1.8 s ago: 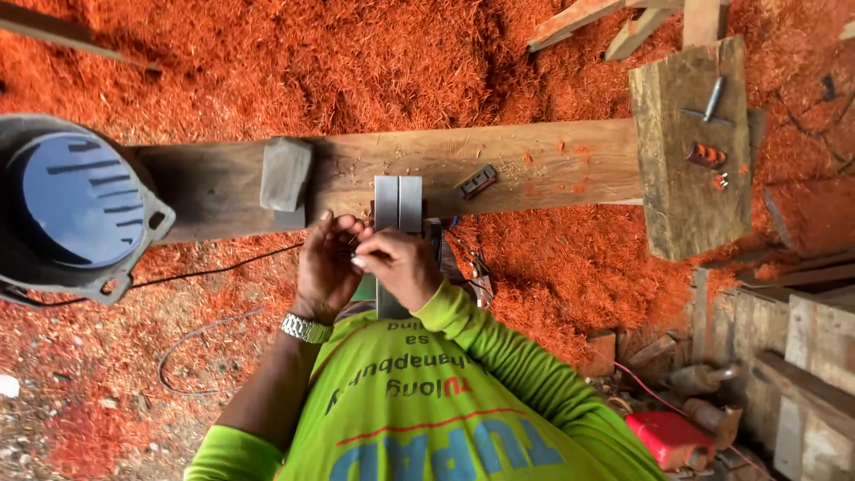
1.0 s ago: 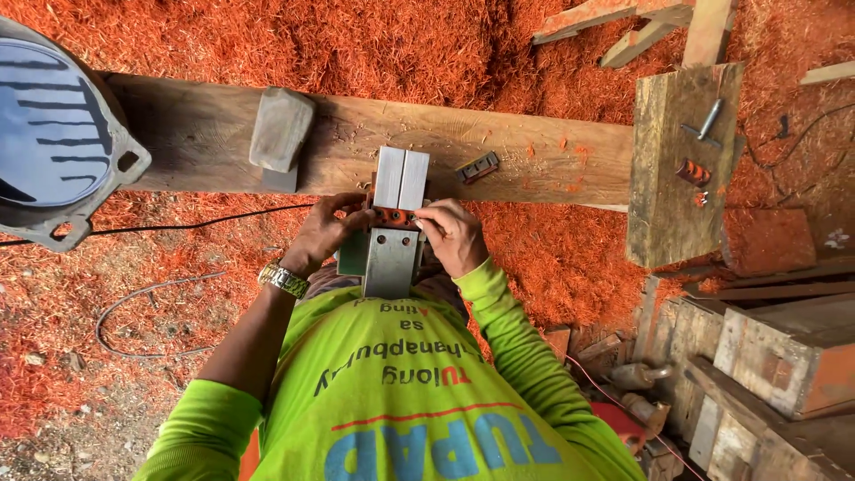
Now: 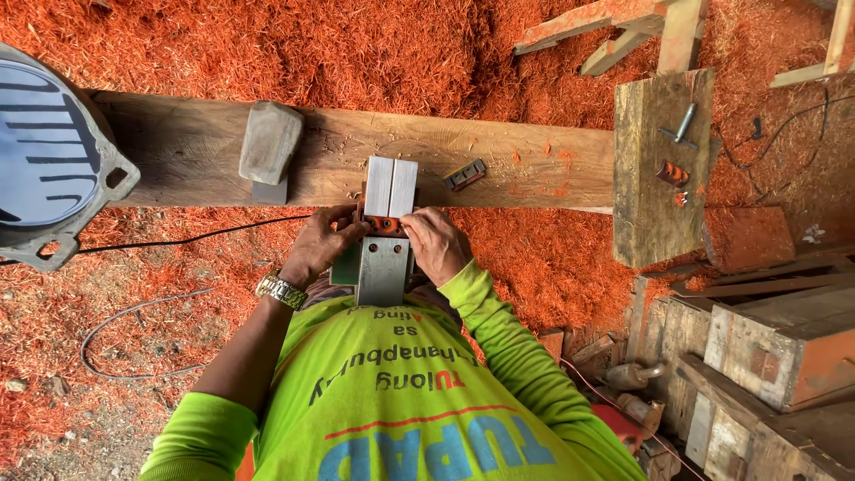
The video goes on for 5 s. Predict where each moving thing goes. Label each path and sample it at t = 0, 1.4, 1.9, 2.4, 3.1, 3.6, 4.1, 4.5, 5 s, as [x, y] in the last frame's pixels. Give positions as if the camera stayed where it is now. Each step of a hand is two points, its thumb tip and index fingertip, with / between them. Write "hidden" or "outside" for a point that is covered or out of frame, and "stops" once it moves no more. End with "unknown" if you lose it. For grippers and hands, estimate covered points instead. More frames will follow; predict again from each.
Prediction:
right hand: [410, 227]/[402, 221] [389, 218]/[414, 223] [397, 230]/[403, 226] [395, 227]/[408, 229] [399, 223]/[414, 228] [402, 222]/[410, 224] [400, 220]/[410, 223] [405, 223]/[419, 228] [407, 227]/[414, 224]

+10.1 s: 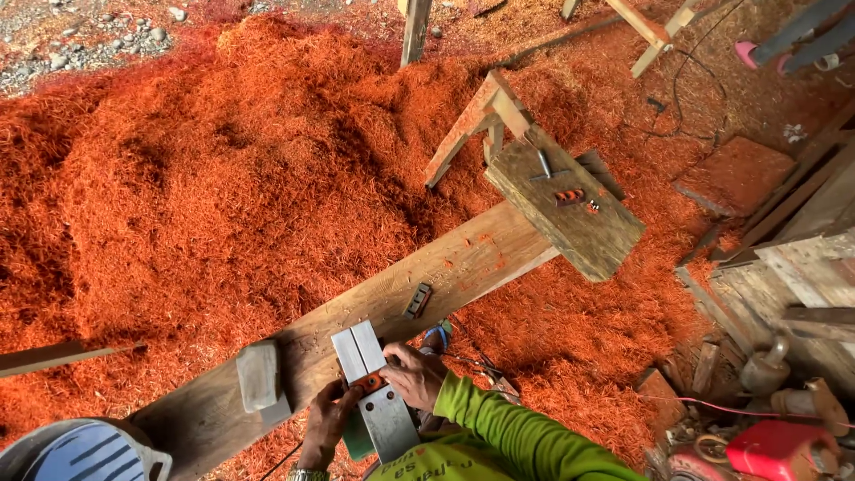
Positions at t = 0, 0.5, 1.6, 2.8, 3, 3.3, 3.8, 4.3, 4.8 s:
left hand: [360, 392]/[358, 387] [362, 391]/[357, 386] [361, 393]/[355, 387] [363, 389]/[359, 385] [366, 388]/[363, 380] [371, 388]/[364, 381] [340, 389]/[335, 389] [322, 362]/[355, 349] [316, 370]/[346, 356]
right hand: [388, 377]/[384, 372] [390, 376]/[389, 371] [392, 375]/[389, 373] [390, 372]/[392, 369] [393, 372]/[394, 370] [395, 371]/[396, 371] [396, 373]/[392, 367] [364, 385]/[352, 370] [360, 382]/[357, 377]

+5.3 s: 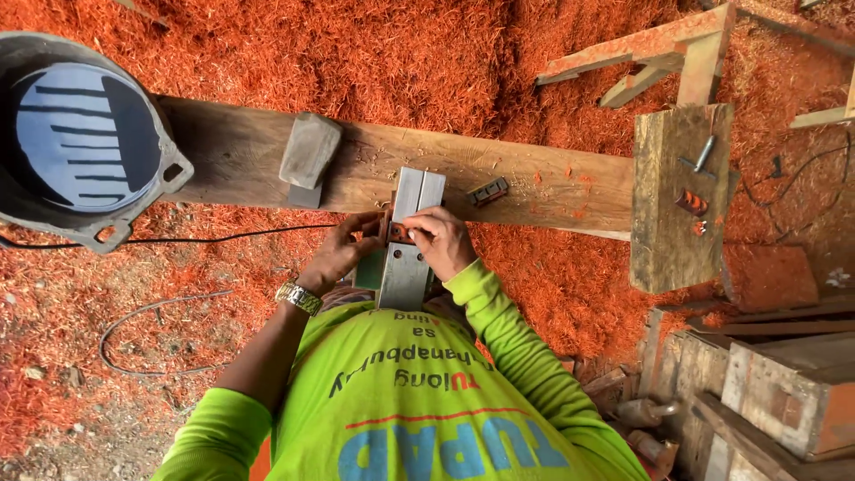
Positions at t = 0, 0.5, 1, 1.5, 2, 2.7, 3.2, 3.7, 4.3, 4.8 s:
small metal bolt: [405, 231] [397, 233] [396, 234] [393, 236] [394, 240] [396, 245] [395, 246] [397, 252] hidden hidden
left hand: [383, 242]/[378, 215] [391, 239]/[386, 220] [389, 239]/[385, 223] [392, 241]/[389, 226] [395, 243]/[392, 229] [400, 248]/[396, 231] [401, 249]/[396, 235] [397, 255]/[395, 242] [394, 264]/[395, 253] [397, 255]/[394, 240]
right hand: [412, 233]/[404, 226] [403, 232]/[396, 229] [402, 232]/[397, 230] [399, 232]/[402, 233] [384, 231]/[408, 233] [398, 238]/[408, 236] [397, 241]/[410, 240] [399, 251]/[402, 243] [403, 252]/[416, 253] [403, 244]/[410, 240]

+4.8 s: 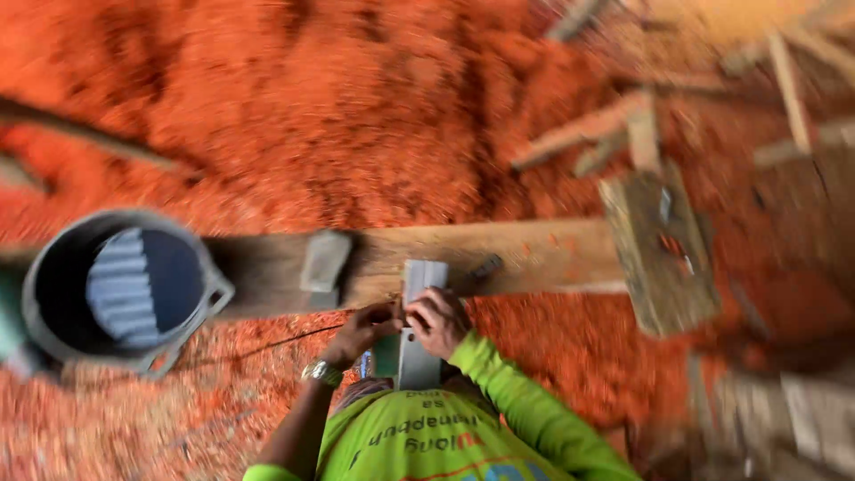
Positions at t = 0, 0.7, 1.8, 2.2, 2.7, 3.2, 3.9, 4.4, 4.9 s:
left hand: [401, 328]/[397, 316] [380, 317]/[384, 311] [374, 314]/[378, 309] [387, 317]/[390, 309] [391, 315]/[395, 306] [397, 315]/[399, 306] [408, 310]/[403, 296] [410, 313]/[404, 298] [402, 314]/[398, 298]
right hand: [404, 316]/[409, 312] [408, 309]/[412, 311] [403, 308]/[409, 309] [412, 305]/[418, 309] [412, 306]/[420, 308] [413, 305]/[424, 311] [404, 303]/[411, 303] stops

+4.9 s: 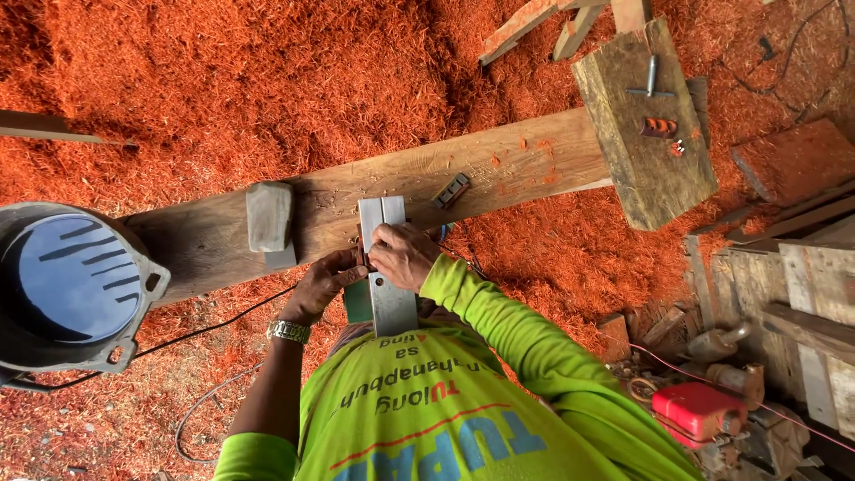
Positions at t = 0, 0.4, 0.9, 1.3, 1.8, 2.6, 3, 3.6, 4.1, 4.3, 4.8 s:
small metal bolt: hidden hidden hidden hidden hidden [359, 276] [363, 265] [384, 263] stops
left hand: [369, 272]/[364, 255] [366, 273]/[362, 256] [367, 272]/[363, 255] [367, 272]/[363, 255] [366, 272]/[363, 254] [349, 253]/[350, 233] [360, 252]/[358, 234] [357, 273]/[345, 249] [363, 277]/[353, 251] stops
right hand: [373, 255]/[381, 257] [375, 255]/[383, 257] [370, 255]/[380, 259] [371, 257]/[379, 261] [369, 255]/[377, 260] [368, 269]/[368, 263] [365, 266]/[369, 261] [393, 259]/[387, 257] [392, 263]/[387, 263] stops

